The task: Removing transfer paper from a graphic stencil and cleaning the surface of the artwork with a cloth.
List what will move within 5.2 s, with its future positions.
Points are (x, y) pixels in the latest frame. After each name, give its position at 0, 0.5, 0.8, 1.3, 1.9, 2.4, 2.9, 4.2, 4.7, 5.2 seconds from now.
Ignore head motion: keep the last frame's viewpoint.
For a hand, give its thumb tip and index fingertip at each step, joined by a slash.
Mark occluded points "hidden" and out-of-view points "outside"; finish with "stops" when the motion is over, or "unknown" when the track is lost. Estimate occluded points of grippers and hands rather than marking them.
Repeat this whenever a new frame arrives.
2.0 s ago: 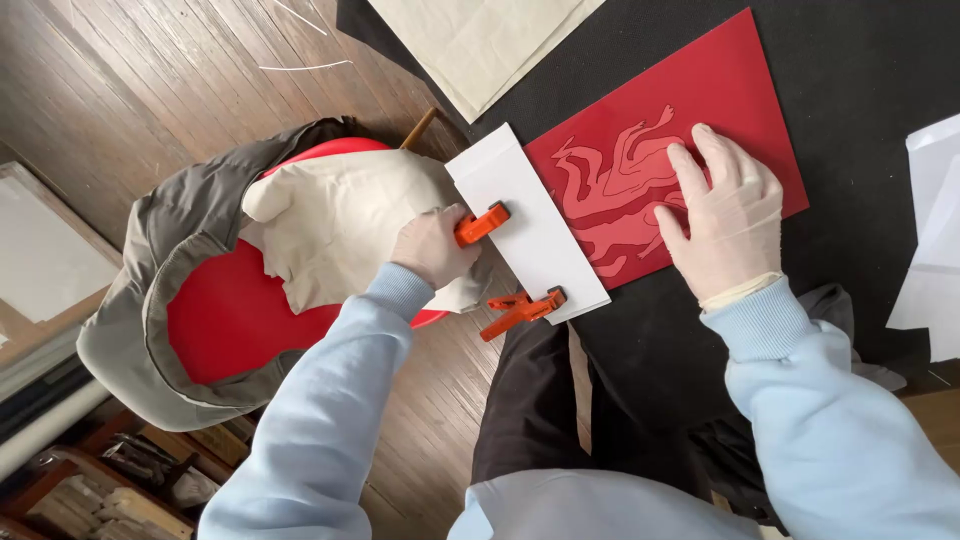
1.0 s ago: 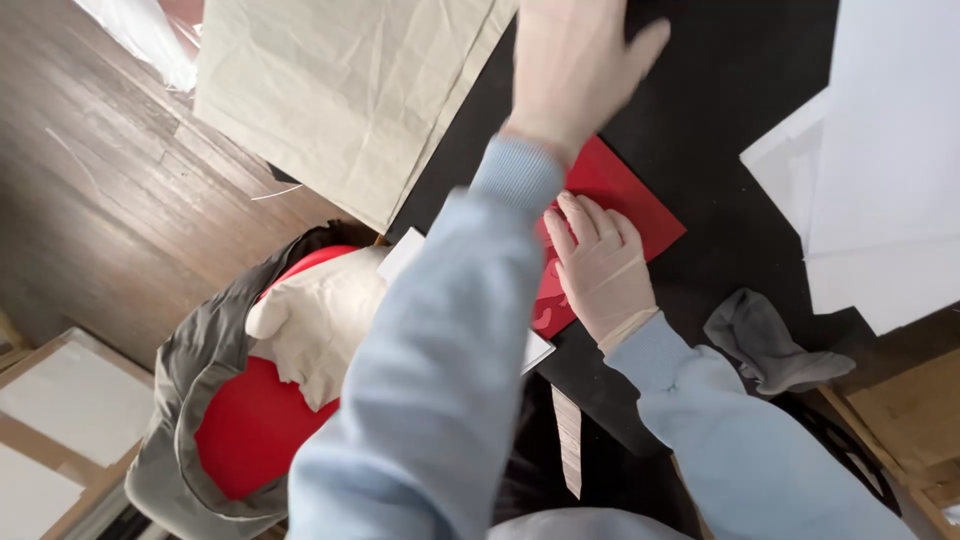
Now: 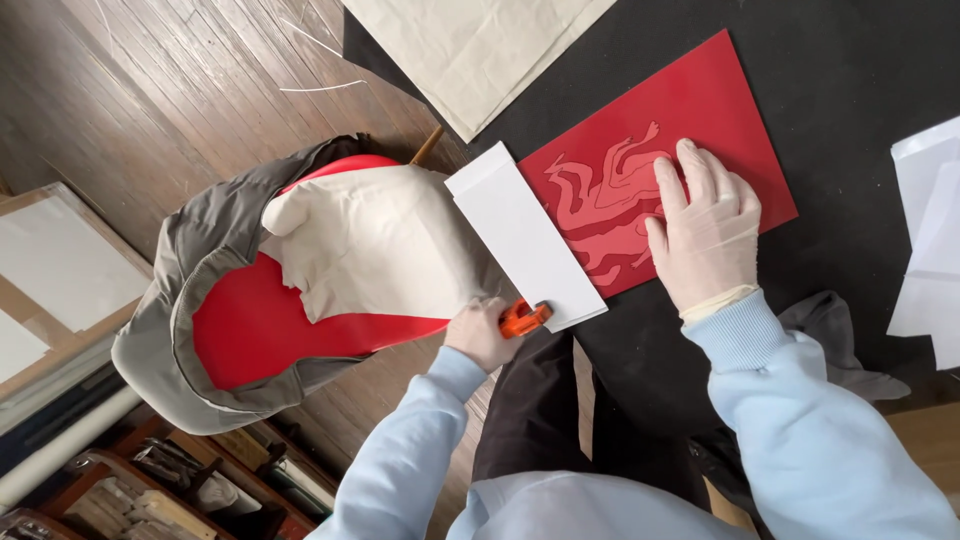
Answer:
orange spring clamp: (522, 318) (593, 205) outside (930, 43) stops
folded white paper strip: (525, 237) (525, 237) (525, 237) (525, 237) (537, 257) (547, 262) (517, 263) hidden hidden hidden
red sheet with pink figures: (648, 168) (648, 168) (648, 168) (648, 168) (648, 168) (648, 168) (648, 168) (648, 168) (648, 168) (659, 187)
left hand: (516, 336)/(509, 316) (605, 242)/(600, 179) (951, 54)/outside (478, 199)/(450, 180) (449, 199)/(462, 205) (462, 229)/(464, 225) (439, 278)/(427, 252) outside (497, 297)/(489, 274) (539, 295)/(525, 263)
right hand: (648, 220)/(665, 161) (660, 225)/(673, 171) (660, 231)/(665, 210) (667, 232)/(685, 172) (660, 232)/(678, 173) (663, 235)/(678, 177) (665, 240)/(681, 180) (680, 239)/(695, 184) (670, 238)/(692, 182) (569, 307)/(580, 253)

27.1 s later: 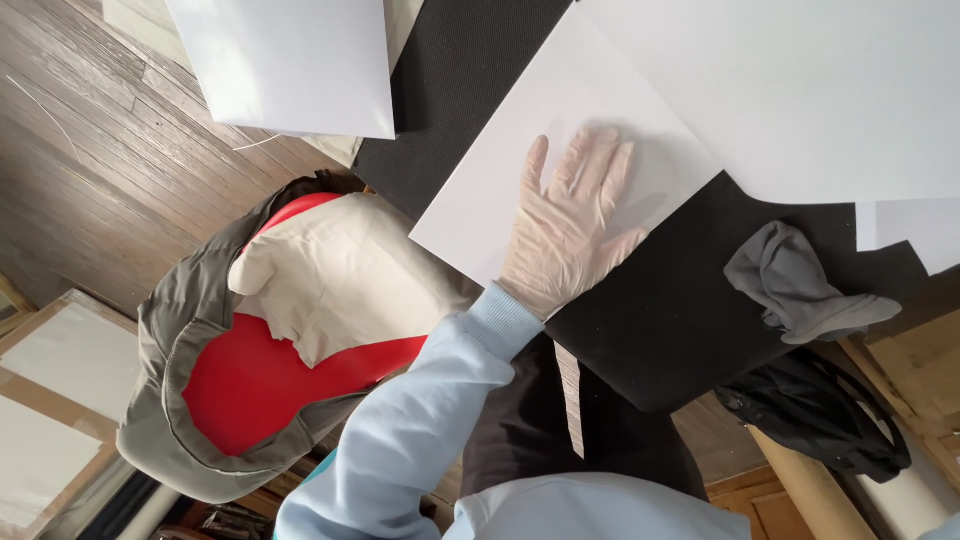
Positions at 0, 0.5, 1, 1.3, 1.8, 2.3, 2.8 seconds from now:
white transfer paper sheet: (567, 158) (584, 157) (808, 118) outside (675, 173) (578, 211) (609, 227)
left hand: (650, 234)/(625, 143) (598, 258)/(579, 261) (750, 273)/(878, 231) outside outside (846, 193)/(918, 157) (288, 154)/(287, 159)

